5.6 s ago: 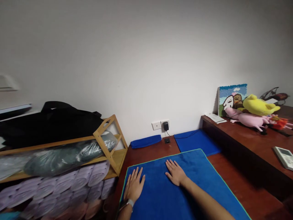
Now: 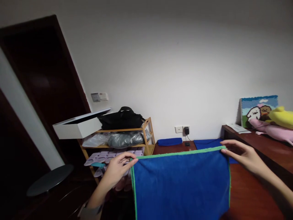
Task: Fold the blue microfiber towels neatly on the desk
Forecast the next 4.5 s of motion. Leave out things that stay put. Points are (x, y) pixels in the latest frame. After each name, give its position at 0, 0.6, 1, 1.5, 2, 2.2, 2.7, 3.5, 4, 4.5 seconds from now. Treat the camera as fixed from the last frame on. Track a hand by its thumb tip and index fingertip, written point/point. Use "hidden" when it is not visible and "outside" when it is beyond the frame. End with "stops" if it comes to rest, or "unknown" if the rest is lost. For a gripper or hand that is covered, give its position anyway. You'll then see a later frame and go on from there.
blue towel with green trim: (181, 186) (179, 185) (179, 188) (183, 185) (184, 181) (181, 178) (180, 175) (181, 176) (183, 178) (181, 180)
left hand: (137, 160)/(135, 159) (166, 183)/(167, 176) (169, 200)/(167, 193) (173, 182)/(172, 173) (179, 172)/(178, 165) (187, 164)/(186, 158) (190, 160)/(189, 155) (172, 158)/(171, 153) (178, 163)/(174, 158) (168, 166)/(166, 160)
right hand: (222, 151)/(219, 145) (193, 184)/(194, 177) (193, 179)/(191, 171) (195, 171)/(196, 164) (191, 161)/(192, 156) (191, 160)/(191, 155) (191, 160)/(191, 155) (190, 159)/(192, 154) (191, 159)/(192, 154) (193, 164)/(193, 158)

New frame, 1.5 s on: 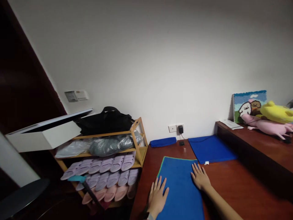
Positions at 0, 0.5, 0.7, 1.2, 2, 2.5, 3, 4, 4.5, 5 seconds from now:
blue towel with green trim: (179, 189) (180, 184) (176, 181) (175, 178) (176, 179) (179, 181) (177, 184) (177, 184) (177, 188) (179, 186)
left hand: (168, 188)/(166, 177) (175, 176)/(173, 168) (182, 165)/(181, 159) (185, 160)/(185, 155) (167, 160)/(165, 155) (172, 166)/(169, 160) (162, 170)/(160, 163) (166, 175)/(162, 169) (161, 179)/(159, 171) (182, 177)/(180, 167)
right hand: (191, 172)/(192, 165) (186, 161)/(187, 156) (186, 160)/(186, 154) (187, 160)/(186, 155) (186, 159)/(187, 154) (186, 159)/(187, 154) (188, 165)/(189, 158) (189, 170)/(190, 163) (192, 177)/(193, 169) (193, 181)/(193, 172)

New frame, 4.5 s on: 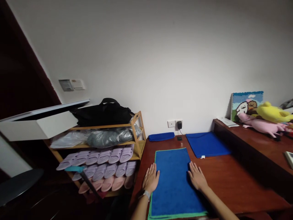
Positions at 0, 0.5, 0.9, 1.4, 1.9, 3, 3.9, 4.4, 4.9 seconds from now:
left hand: (159, 170)/(156, 163) (180, 168)/(177, 160) (167, 173)/(163, 165) (160, 177)/(157, 168) (187, 180)/(184, 169) (161, 191)/(158, 178) (157, 205)/(153, 193) (199, 195)/(196, 182) (156, 202)/(154, 189)
right hand: (188, 169)/(189, 162) (189, 173)/(189, 164) (189, 173)/(190, 164) (191, 176)/(192, 167) (192, 184)/(191, 173) (194, 197)/(195, 184) (194, 199)/(193, 186) (196, 207)/(192, 194) (193, 193)/(192, 182)

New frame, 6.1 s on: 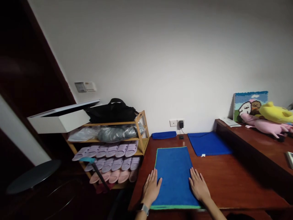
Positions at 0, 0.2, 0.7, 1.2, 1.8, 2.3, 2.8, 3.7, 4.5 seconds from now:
blue towel with green trim: (174, 174) (175, 175) (174, 175) (176, 174) (173, 175) (172, 170) (172, 169) (172, 165) (172, 164)
left hand: (162, 178)/(158, 169) (162, 179)/(158, 170) (165, 176)/(159, 167) (179, 168)/(175, 160) (162, 167)/(158, 160) (161, 164)/(157, 157) (182, 161)/(179, 154) (161, 156)/(159, 151) (180, 150)/(178, 145)
right hand: (189, 178)/(190, 169) (190, 177)/(190, 169) (187, 170)/(189, 163) (187, 170)/(188, 162) (186, 163)/(187, 157) (184, 161)/(186, 155) (185, 161)/(185, 155) (182, 151)/(183, 146) (183, 152)/(183, 147)

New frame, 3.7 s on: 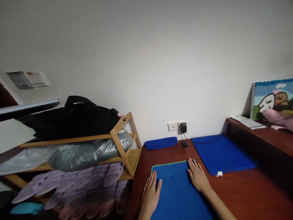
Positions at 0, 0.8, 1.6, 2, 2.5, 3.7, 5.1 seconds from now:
blue towel with green trim: (176, 195) (176, 194) (176, 202) (179, 210) outside (180, 214) (164, 219)
dark blue towel with white tag: (223, 154) (223, 154) (223, 154) (223, 154) (223, 154) (223, 154) (242, 203)
left hand: (159, 181)/(155, 171) (187, 169)/(182, 160) (144, 193)/(143, 182) (143, 209)/(142, 196) outside/(182, 216) outside (151, 213)/(151, 195)
right hand: (188, 169)/(188, 160) (190, 170)/(189, 161) (191, 172)/(191, 162) outside outside (221, 210)/(213, 196) outside

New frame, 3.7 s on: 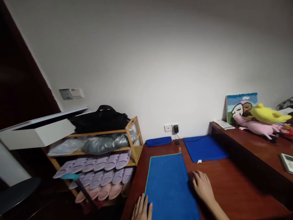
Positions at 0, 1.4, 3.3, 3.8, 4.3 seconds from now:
blue towel with green trim: (169, 185) (158, 187) (156, 184) (160, 174) (183, 187)
dark blue towel with white tag: (205, 148) (213, 181) (218, 188) stops
left hand: (149, 201)/(148, 191) (150, 182)/(150, 173) unknown
right hand: (194, 178)/(191, 173) (195, 207)/(196, 192) (170, 152)/(172, 152) (190, 133)/(189, 133) (244, 151)/(235, 147)

